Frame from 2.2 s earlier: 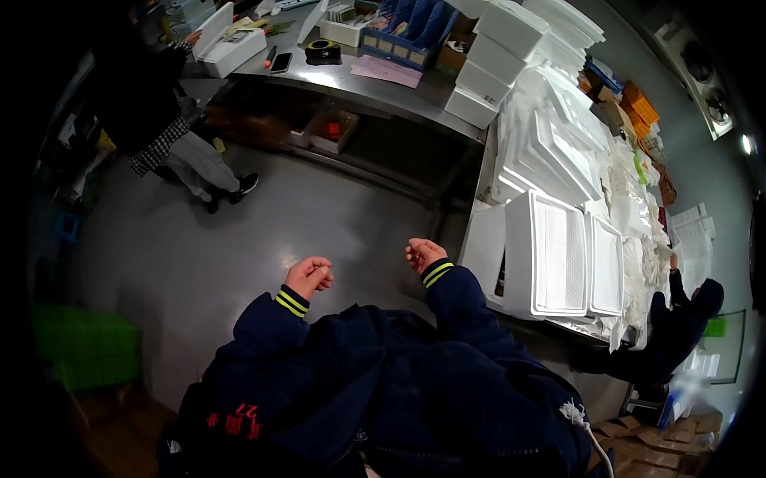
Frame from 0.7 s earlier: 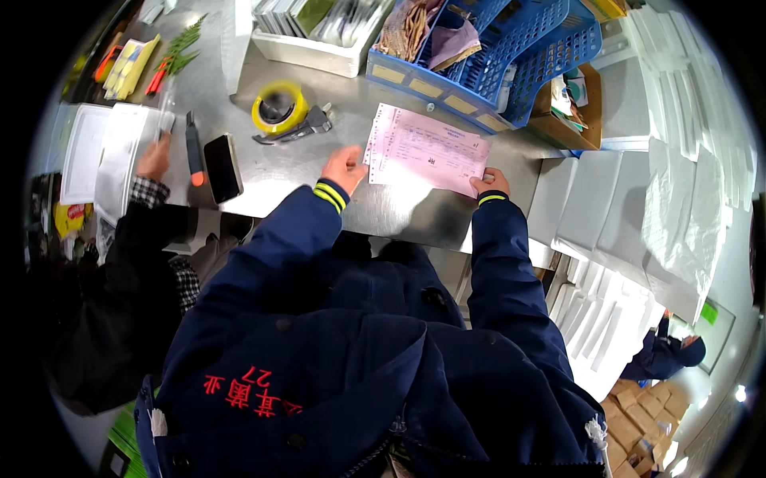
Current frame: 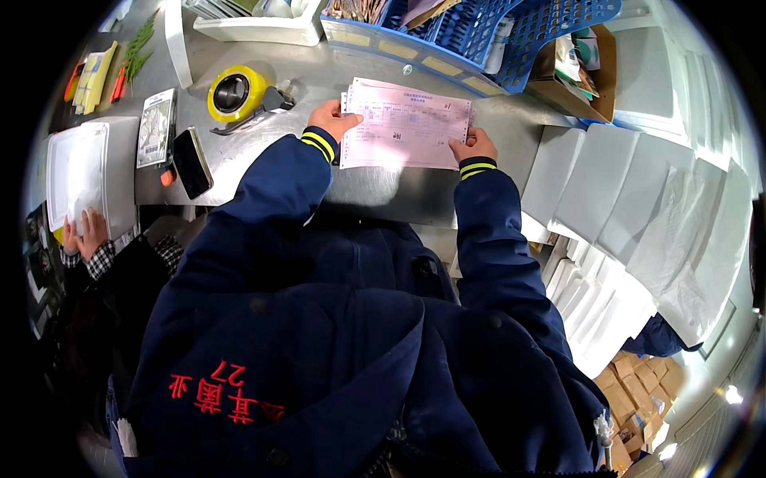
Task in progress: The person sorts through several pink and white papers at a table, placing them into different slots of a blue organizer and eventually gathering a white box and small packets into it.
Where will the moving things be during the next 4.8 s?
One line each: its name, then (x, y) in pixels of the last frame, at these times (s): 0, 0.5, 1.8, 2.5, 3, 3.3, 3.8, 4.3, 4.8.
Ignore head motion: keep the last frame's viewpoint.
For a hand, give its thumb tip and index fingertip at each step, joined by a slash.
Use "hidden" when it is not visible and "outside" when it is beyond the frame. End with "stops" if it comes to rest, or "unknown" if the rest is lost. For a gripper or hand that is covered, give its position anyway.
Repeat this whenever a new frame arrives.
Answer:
pink paper form marked 01: (405, 127) (396, 128) (408, 129) outside outside outside outside outside outside
pink paper form marked 07: hidden (437, 109) (437, 109) (437, 109) (437, 109) (437, 109) (437, 109) (365, 129) (372, 138)
left hand: (358, 118)/(351, 106) (342, 126)/(338, 118) (353, 138)/(359, 124) (299, 32)/(294, 21) (359, 21)/outside (390, 53)/(390, 25) (414, 2)/outside (349, 132)/(332, 108) (367, 134)/(342, 119)
right hand: (450, 142)/(465, 134) (450, 139)/(456, 134) (465, 136)/(466, 136) (474, 103)/(468, 98) (467, 100)/(461, 97) (474, 103)/(468, 101) (473, 113)/(469, 109) (434, 144)/(455, 109) (448, 125)/(460, 116)

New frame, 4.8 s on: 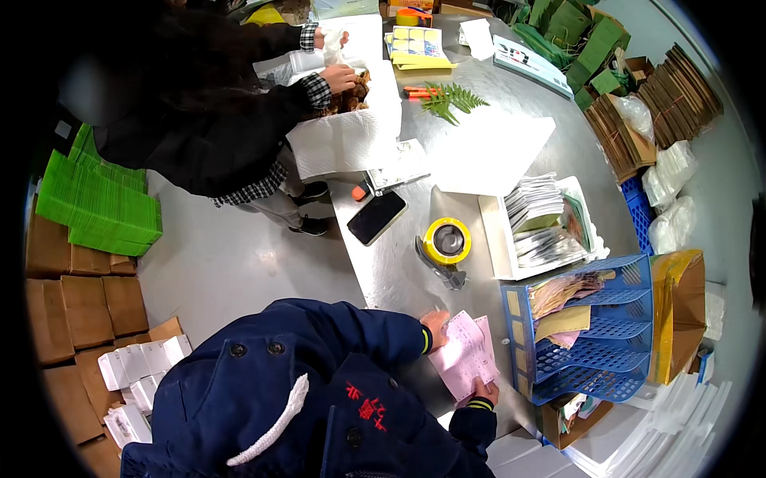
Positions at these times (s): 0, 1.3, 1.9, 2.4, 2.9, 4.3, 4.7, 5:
pink paper form marked 07: (462, 356) (480, 384) (503, 373) (504, 370) (504, 367) (502, 361) (570, 354) (583, 373)
left hand: (445, 339)/(446, 316) (467, 302)/(481, 336) (457, 331)/(466, 329) unknown
right hand: (476, 379)/(486, 380) (496, 399)/(500, 381) (520, 393)/(523, 384) (516, 391)/(515, 387) (517, 389)/(516, 384) (520, 393)/(516, 389) (519, 400)/(517, 395) (516, 414)/(514, 408)

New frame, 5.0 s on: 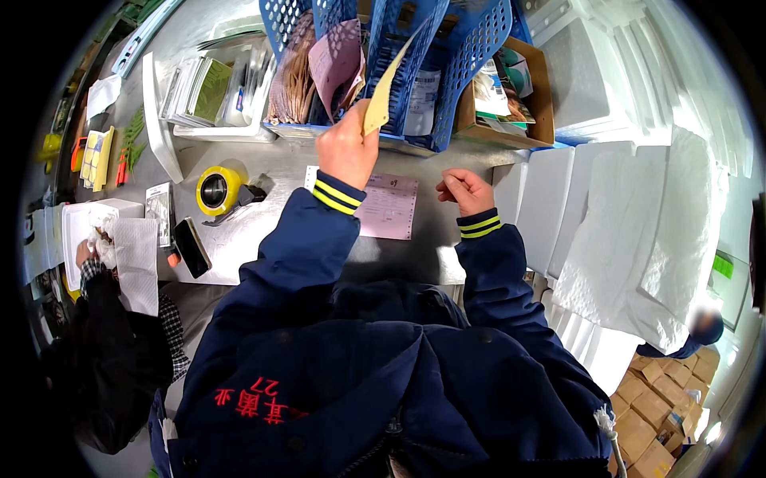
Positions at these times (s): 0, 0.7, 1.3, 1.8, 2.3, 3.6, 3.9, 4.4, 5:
pink paper form marked 07: (390, 81) (361, 84) (369, 96) stops
pink paper form marked 09: (378, 206) (378, 206) (361, 202) (358, 202) (322, 203) (427, 141) (376, 185) (380, 59) (405, 66)
left hand: (374, 118)/(368, 100) (371, 123)/(356, 104) (315, 211)/(294, 192) (322, 207)/(320, 199) (298, 206)/(312, 188) (352, 139)/(356, 127) (328, 205)/(339, 182) (383, 151)/(378, 142) (409, 135)/(415, 119)
right hand: (449, 177)/(442, 175) (432, 194)/(432, 187) (413, 206)/(427, 188) (414, 201)/(422, 187) (395, 198)/(399, 193) (494, 196)/(495, 182) (456, 180)/(452, 171) (416, 41)/(422, 21) (439, 88)/(444, 76)

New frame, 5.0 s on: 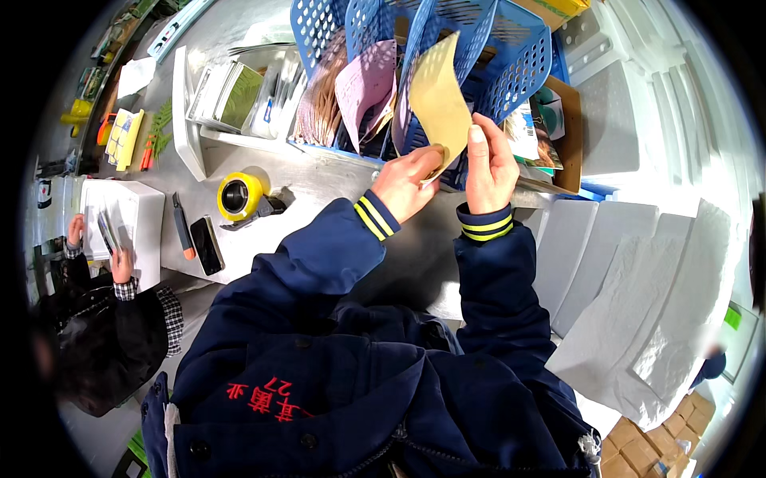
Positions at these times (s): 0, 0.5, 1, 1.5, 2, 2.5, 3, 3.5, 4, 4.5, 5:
pink paper form marked 01: (364, 86) (364, 86) (364, 86) (364, 86) (364, 86) (364, 86) (364, 86) (353, 98) (312, 138) (347, 164) (346, 180)
pink paper form marked 09: (440, 102) (379, 122) (351, 136) (346, 166) (329, 190) (317, 197) (374, 223) (419, 208) (398, 223) (365, 259) (388, 258)
left hand: (437, 173)/(445, 158) (371, 165)/(370, 142) (327, 184)/(322, 161) (315, 217)/(311, 182) (275, 230)/(277, 199) (269, 241)/(270, 208) (296, 221)/(304, 201) (331, 113)/(325, 104) (288, 186)/(286, 167) (358, 220)/(366, 212) (320, 184)/(335, 171)
right hand: (473, 131)/(479, 118) (452, 140)/(453, 127) (390, 188)/(376, 193) (391, 179)/(379, 182) (407, 190)/(396, 191) (385, 202)/(378, 195) (413, 227)/(417, 203) (426, 232)/(431, 210) (408, 250)/(399, 223) (384, 252)/(379, 235) (404, 250)/(403, 251)

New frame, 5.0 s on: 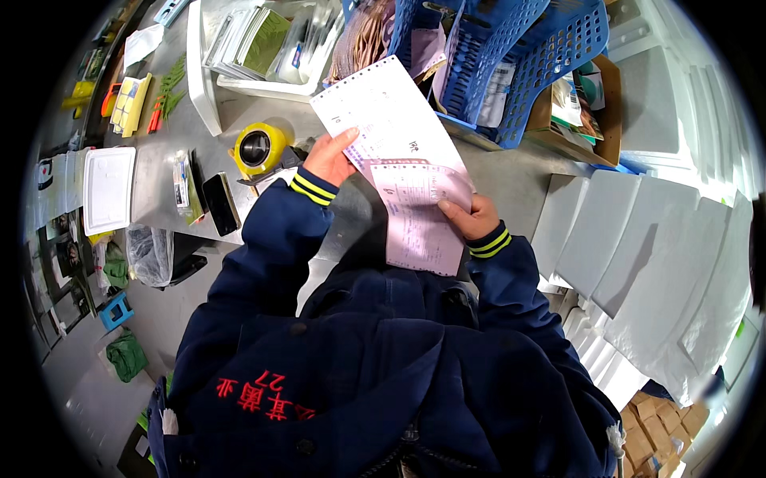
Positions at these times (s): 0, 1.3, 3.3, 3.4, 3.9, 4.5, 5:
pink paper form marked 01: (389, 125) (393, 144) (388, 165) (388, 163) (382, 153) (363, 149) (363, 149)
pink paper form marked 09: (425, 215) (463, 172) (426, 202) (421, 201) (407, 188) (390, 185) (310, 169)
left hand: (355, 132)/(369, 120) (355, 170)/(363, 153) (346, 180)/(356, 177) (346, 180)/(356, 177) (338, 172)/(357, 176) (332, 189)/(326, 179) (276, 207)/(277, 189)
right hand: (443, 206)/(441, 208) (495, 168)/(491, 152) (452, 214)/(453, 209) (449, 213)/(449, 208) (433, 196)/(434, 192) (424, 194)/(422, 191) (387, 198)/(390, 177)

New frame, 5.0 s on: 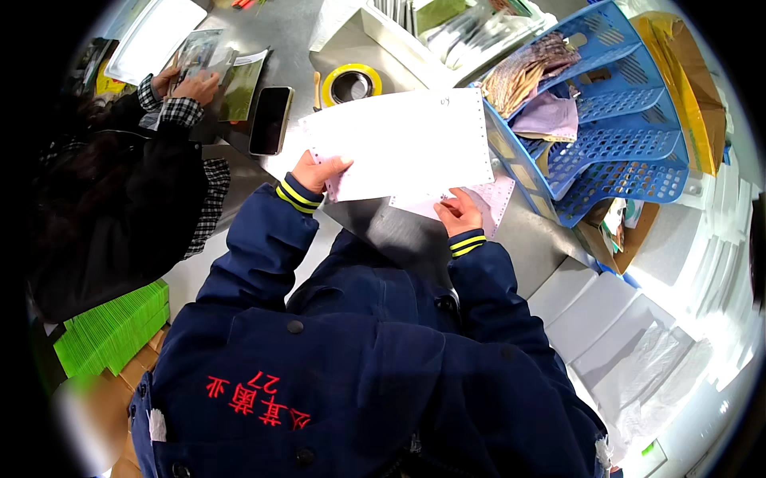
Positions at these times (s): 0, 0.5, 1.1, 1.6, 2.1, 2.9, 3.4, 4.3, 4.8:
pink paper form marked 01: (461, 201) (453, 186) (453, 184) (453, 184) (453, 184) (451, 187) (450, 189) (434, 194) (434, 194)
pink paper form marked 09: (401, 143) (348, 105) (342, 96) (339, 98) (341, 97) (339, 92) (345, 104) (378, 118) (435, 128)
left hand: (347, 158)/(353, 140) (297, 130)/(307, 112) (290, 124)/(300, 106) (288, 126)/(298, 105) (288, 127)/(298, 107) (286, 126)/(291, 104) (291, 130)/(299, 107) (316, 137)/(326, 115) (364, 133)/(376, 120)
right hand: (435, 206)/(445, 190) (440, 205)/(454, 191) (441, 207)/(455, 192) (442, 206)/(456, 192) (441, 205)/(455, 191) (440, 221)/(447, 200) (445, 220)/(454, 200) (500, 175)/(472, 167) (518, 178)/(518, 167)

